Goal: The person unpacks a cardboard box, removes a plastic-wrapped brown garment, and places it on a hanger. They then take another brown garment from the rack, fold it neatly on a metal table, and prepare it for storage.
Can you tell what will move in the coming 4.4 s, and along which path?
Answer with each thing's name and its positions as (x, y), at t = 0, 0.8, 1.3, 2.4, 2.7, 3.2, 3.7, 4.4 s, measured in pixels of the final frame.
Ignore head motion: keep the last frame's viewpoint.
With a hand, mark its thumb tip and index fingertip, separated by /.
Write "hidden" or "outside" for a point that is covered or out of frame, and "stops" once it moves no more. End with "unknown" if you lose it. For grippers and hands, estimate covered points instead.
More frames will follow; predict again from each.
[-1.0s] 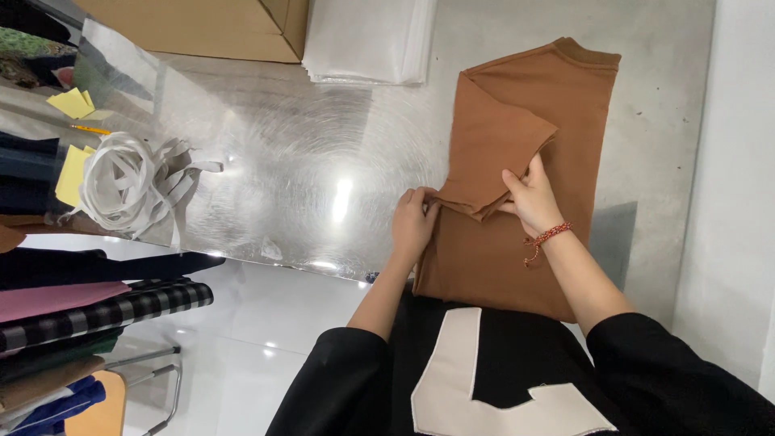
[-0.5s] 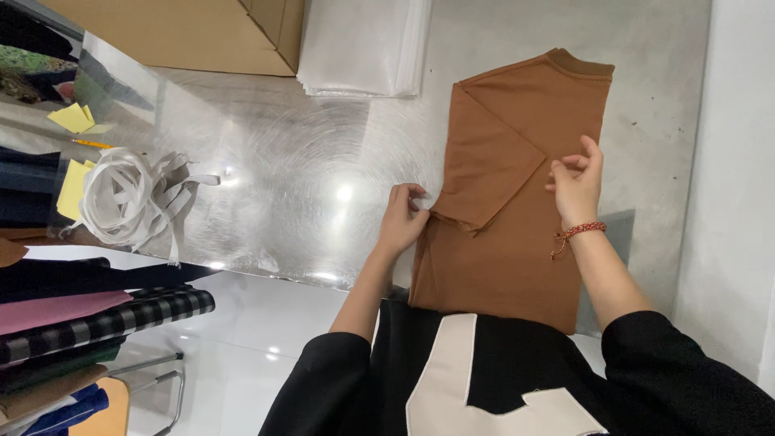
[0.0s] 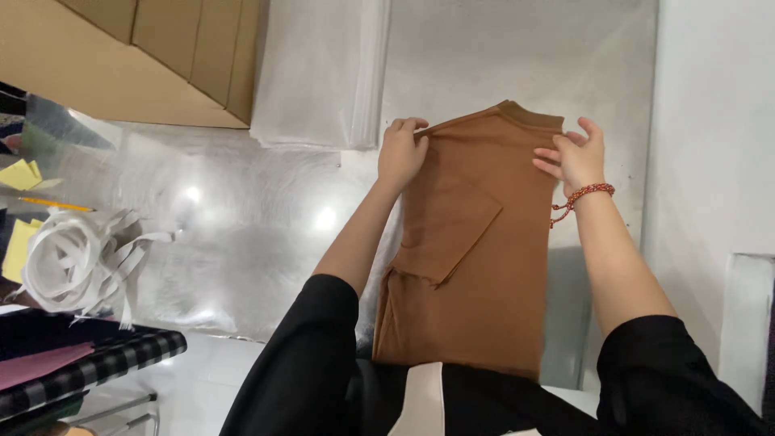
brown t-shirt: (470, 240) (480, 232) (476, 269) (472, 272) (471, 269) (469, 275) (470, 287) (469, 293)
left hand: (425, 140)/(425, 128) (474, 125)/(475, 119) (456, 219)/(452, 213) (414, 204)/(398, 190) (409, 194)/(401, 173) (413, 204)/(420, 180) (408, 235)/(413, 224) (416, 241)/(415, 220)
right hand: (556, 139)/(583, 120) (564, 134)/(569, 126) (573, 226)/(562, 207) (549, 208)/(568, 194) (548, 201)/(564, 181) (536, 207)/(538, 193) (537, 257)/(542, 233) (534, 250)/(542, 232)

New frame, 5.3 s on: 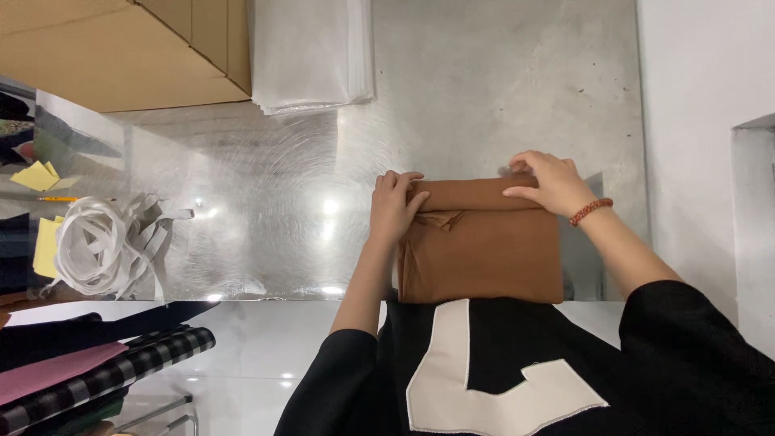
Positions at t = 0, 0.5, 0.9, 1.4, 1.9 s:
brown t-shirt: (478, 233) (475, 232) (469, 212) (474, 223) (475, 235)
left hand: (427, 193)/(419, 179) (423, 210)/(420, 183) (416, 166)/(416, 143) (418, 197)/(418, 182) (437, 185)/(432, 165)
right hand: (507, 192)/(516, 170) (501, 209)/(505, 186) (504, 165)/(509, 145) (499, 180)/(504, 159) (498, 206)/(505, 187)

